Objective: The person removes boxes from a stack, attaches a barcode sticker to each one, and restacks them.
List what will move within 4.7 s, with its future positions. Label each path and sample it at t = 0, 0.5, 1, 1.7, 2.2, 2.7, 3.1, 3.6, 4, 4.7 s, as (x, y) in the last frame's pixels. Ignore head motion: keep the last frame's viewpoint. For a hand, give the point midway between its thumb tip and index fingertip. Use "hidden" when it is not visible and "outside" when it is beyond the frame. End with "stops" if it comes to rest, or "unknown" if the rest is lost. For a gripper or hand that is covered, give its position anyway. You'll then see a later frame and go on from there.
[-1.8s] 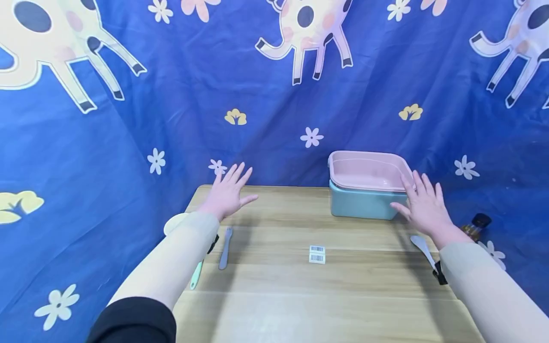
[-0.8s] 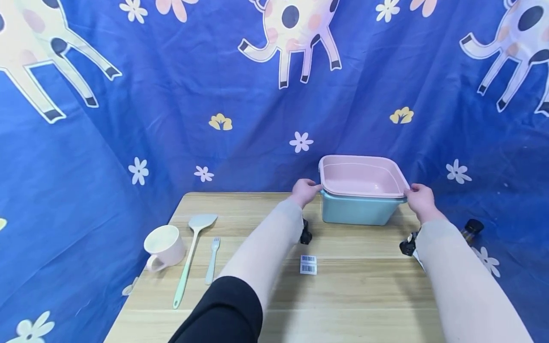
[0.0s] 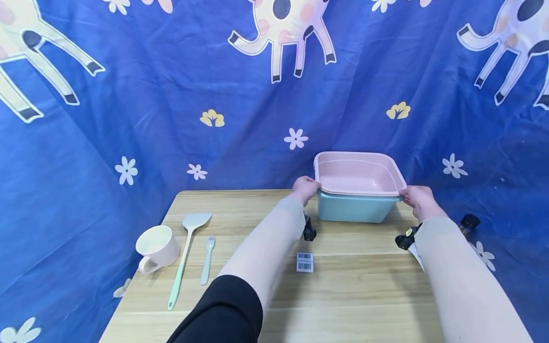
pink plastic tub: (359, 174) (362, 170) (366, 154) (314, 133) (263, 152) (253, 180) (255, 195) (259, 202) stops
left hand: (305, 186) (305, 180) (307, 158) (247, 141) (199, 160) (192, 189) (196, 204) (201, 210) (204, 209) (264, 253)
right hand: (386, 191) (390, 182) (401, 159) (351, 138) (300, 158) (284, 187) (284, 203) (285, 211) (286, 210) (302, 252)

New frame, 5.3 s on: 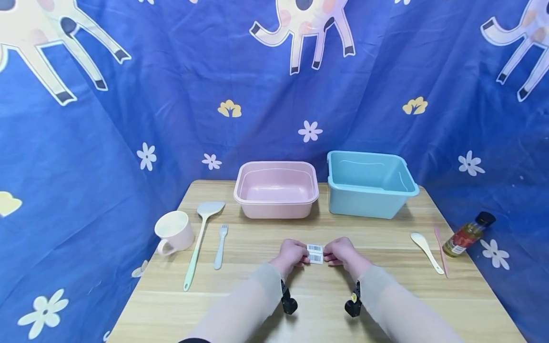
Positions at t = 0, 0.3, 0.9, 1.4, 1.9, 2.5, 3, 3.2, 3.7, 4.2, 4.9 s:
white barcode sticker: (315, 249) (314, 244) (314, 221) (313, 219) (311, 219) (309, 224) (311, 225) (312, 225) (313, 226) (320, 219) (330, 220)
white barcode sticker: (316, 258) (314, 254) (315, 233) (314, 232) hidden hidden hidden hidden hidden (313, 235) (312, 249)
pale blue sticker backing sheet: (315, 253) (314, 249) (315, 227) (314, 225) (311, 223) (309, 228) (308, 230) (308, 230) (311, 231) (313, 228) (312, 244)
left hand: (294, 253) (293, 249) (292, 229) (292, 227) (294, 225) (295, 227) (296, 228) (295, 228) (294, 230) (291, 229) (292, 243)
right hand: (310, 252) (307, 247) (307, 225) (306, 219) (295, 225) (296, 227) (296, 227) (297, 227) (301, 224) (313, 218) (324, 218)

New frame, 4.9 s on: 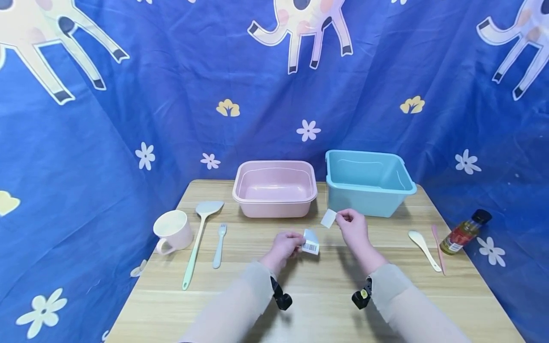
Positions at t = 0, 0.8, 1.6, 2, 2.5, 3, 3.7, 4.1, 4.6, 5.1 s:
white barcode sticker: (329, 218) (324, 221) (322, 222) (322, 222) (317, 221) (324, 225) (341, 224) (355, 220) (363, 213) (363, 209)
white barcode sticker: (311, 248) (296, 261) (298, 258) (300, 259) (300, 259) (300, 259) hidden hidden hidden hidden
pale blue sticker backing sheet: (311, 242) (298, 258) (299, 254) (299, 248) stops
left hand: (291, 241) (279, 251) (276, 247) (300, 225) (303, 223) (303, 228) (321, 224) (336, 220) (346, 213) (346, 210)
right hand: (322, 217) (318, 219) (317, 219) (315, 220) (307, 227) (319, 220) (333, 224) (347, 220) (356, 213) (355, 210)

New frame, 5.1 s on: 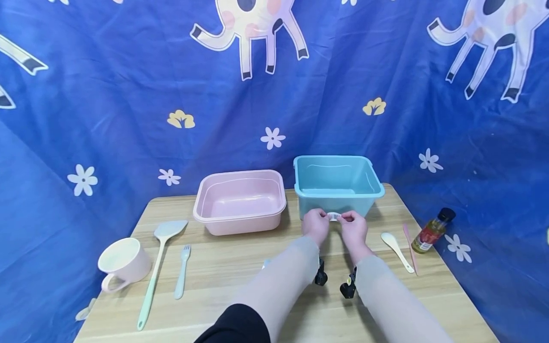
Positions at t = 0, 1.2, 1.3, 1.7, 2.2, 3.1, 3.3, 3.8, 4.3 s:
right hand: (325, 218) (329, 210) (329, 209) (328, 209) (328, 209) (330, 209) stops

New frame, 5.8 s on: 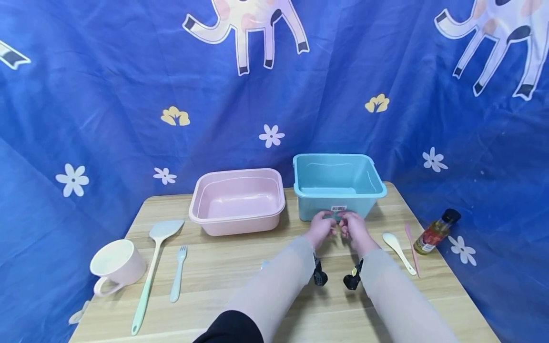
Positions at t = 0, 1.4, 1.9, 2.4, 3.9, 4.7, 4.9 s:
white barcode sticker: hidden (263, 281) (267, 270) (275, 261) (271, 253) stops
pale blue sticker backing sheet: (264, 264) (264, 276) (266, 264) (272, 256) (264, 249) (262, 247) (260, 247)
left hand: (322, 219) (242, 276) (245, 267) (251, 260) (257, 256) (251, 257) (245, 255)
right hand: (327, 216) (258, 279) (257, 263) (267, 248) (256, 258) (263, 255) (263, 255)

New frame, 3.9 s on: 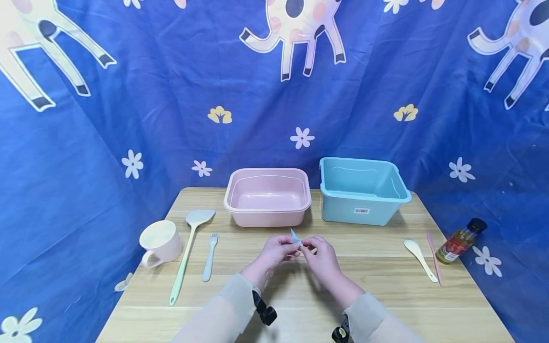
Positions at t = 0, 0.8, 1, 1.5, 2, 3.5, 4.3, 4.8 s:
white barcode sticker: (299, 244) (302, 246) (301, 245) (304, 244) (310, 242) (304, 240) (297, 237) (293, 238)
pale blue sticker backing sheet: (295, 238) (294, 236) (292, 235) (288, 238) (292, 257) (290, 272) stops
left hand: (286, 246) (280, 246) (275, 244) (269, 243) (271, 258) (295, 252) (278, 233) (270, 237)
right hand: (286, 247) (291, 245) (292, 245) (296, 245) (305, 244) (294, 244) (288, 242) (284, 245)

